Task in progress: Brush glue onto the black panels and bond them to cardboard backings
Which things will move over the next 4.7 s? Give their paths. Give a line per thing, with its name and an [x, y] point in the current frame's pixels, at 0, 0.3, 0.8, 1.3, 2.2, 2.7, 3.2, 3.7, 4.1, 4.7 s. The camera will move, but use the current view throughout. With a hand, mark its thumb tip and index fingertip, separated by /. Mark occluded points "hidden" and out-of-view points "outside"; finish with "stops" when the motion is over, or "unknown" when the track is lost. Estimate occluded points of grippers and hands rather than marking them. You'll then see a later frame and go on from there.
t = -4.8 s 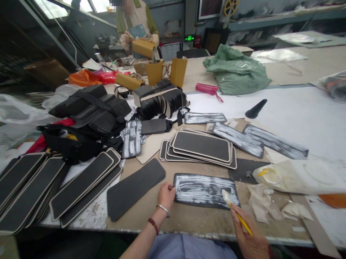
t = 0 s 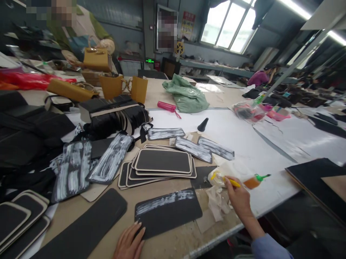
yellow-handled glue brush: [229, 181] [223, 176] [198, 188] [166, 204] [170, 215] [172, 221] [143, 230] [168, 232] [206, 222] [214, 209]
left hand: [139, 240]/[144, 229] [138, 240]/[144, 229] [139, 240]/[144, 229] [131, 243]/[138, 237] [132, 244]/[139, 235] [126, 242]/[138, 234] [124, 246]/[135, 237] [132, 250]/[136, 243] [133, 243]/[136, 241] [132, 244]/[138, 240]
right hand: [228, 179]/[227, 179] [220, 175]/[220, 176] unknown

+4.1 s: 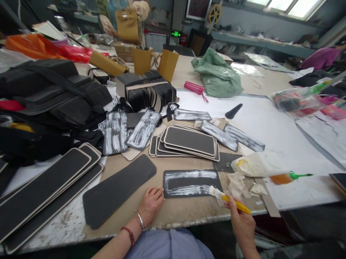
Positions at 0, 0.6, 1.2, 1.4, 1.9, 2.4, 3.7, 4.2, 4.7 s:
yellow-handled glue brush: [229, 199] [240, 190] [184, 187] [180, 187] [191, 191] [204, 187] [280, 188] [258, 175] [243, 165]
left hand: [163, 197]/[165, 197] [163, 198]/[166, 196] [163, 198]/[166, 196] [162, 198]/[165, 196] [161, 198]/[165, 196] [164, 197]/[166, 196] [167, 197]/[164, 195] [163, 200]/[165, 195] [162, 194]/[161, 188]
right hand: [231, 199]/[229, 198] [237, 188]/[234, 186] [185, 185]/[183, 184] [178, 186]/[178, 186] [193, 192]/[192, 191] [206, 186]/[204, 185] [277, 185]/[272, 181] unknown

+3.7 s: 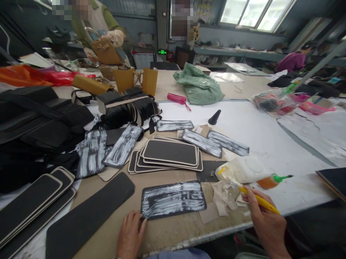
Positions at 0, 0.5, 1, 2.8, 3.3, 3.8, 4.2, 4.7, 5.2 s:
yellow-handled glue brush: [254, 196] [235, 182] [222, 173] [222, 173] [225, 176] [230, 178] [242, 179] [243, 188] [244, 196]
black rounded panel: [174, 199] [174, 199] [175, 198] [166, 154] [163, 153] stops
black rounded panel: [90, 216] [90, 216] [90, 216] [90, 216] [91, 209] [113, 205] [131, 202] [158, 210] [158, 209]
left hand: [143, 220]/[142, 218] [137, 224]/[140, 218] [136, 217]/[137, 210] [125, 160]/[128, 156] [97, 224]/[95, 204] unknown

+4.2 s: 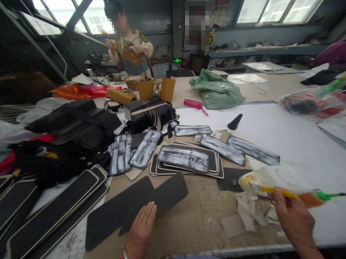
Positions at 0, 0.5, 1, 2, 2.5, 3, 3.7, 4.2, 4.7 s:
yellow-handled glue brush: [273, 191] [275, 201] [277, 211] [179, 205] [224, 203] [166, 228] [168, 224] [169, 221] [161, 221]
black rounded panel: [155, 201] [178, 213] stops
left hand: [146, 220]/[156, 207] [173, 223]/[182, 218] [161, 235]/[165, 227] [148, 240]/[149, 228] [147, 238]/[149, 228] [137, 231]/[147, 230] [137, 232]/[147, 229] [137, 238]/[147, 230] [139, 237]/[147, 230]

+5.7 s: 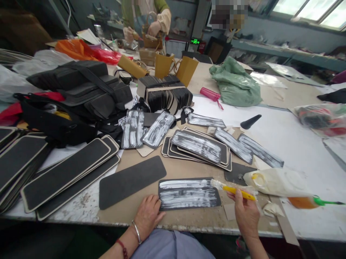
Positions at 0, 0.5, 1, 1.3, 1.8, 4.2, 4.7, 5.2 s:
yellow-handled glue brush: [234, 190] [237, 201] [194, 189] [177, 185] [238, 194] hidden hidden [201, 186]
black rounded panel: [189, 194] [189, 194] [189, 194] [189, 194] [189, 194] [84, 163] [82, 166] [82, 166]
black rounded panel: [132, 182] [132, 182] [132, 182] [132, 182] [132, 182] [132, 182] [137, 177] [166, 185]
left hand: [162, 210]/[161, 205] [164, 208]/[162, 204] [165, 209]/[162, 205] [164, 210]/[161, 206] [162, 209]/[161, 206] [48, 190]/[50, 185] [114, 193]/[109, 183] [152, 194]/[146, 178]
right hand: [237, 191]/[237, 190] [242, 204]/[243, 200] [198, 190]/[199, 187] [182, 184]/[184, 183] [243, 194]/[242, 194] unknown

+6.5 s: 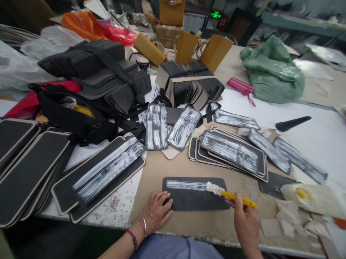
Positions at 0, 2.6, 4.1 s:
left hand: [170, 209]/[173, 202] [164, 208]/[170, 202] [158, 208]/[167, 204]

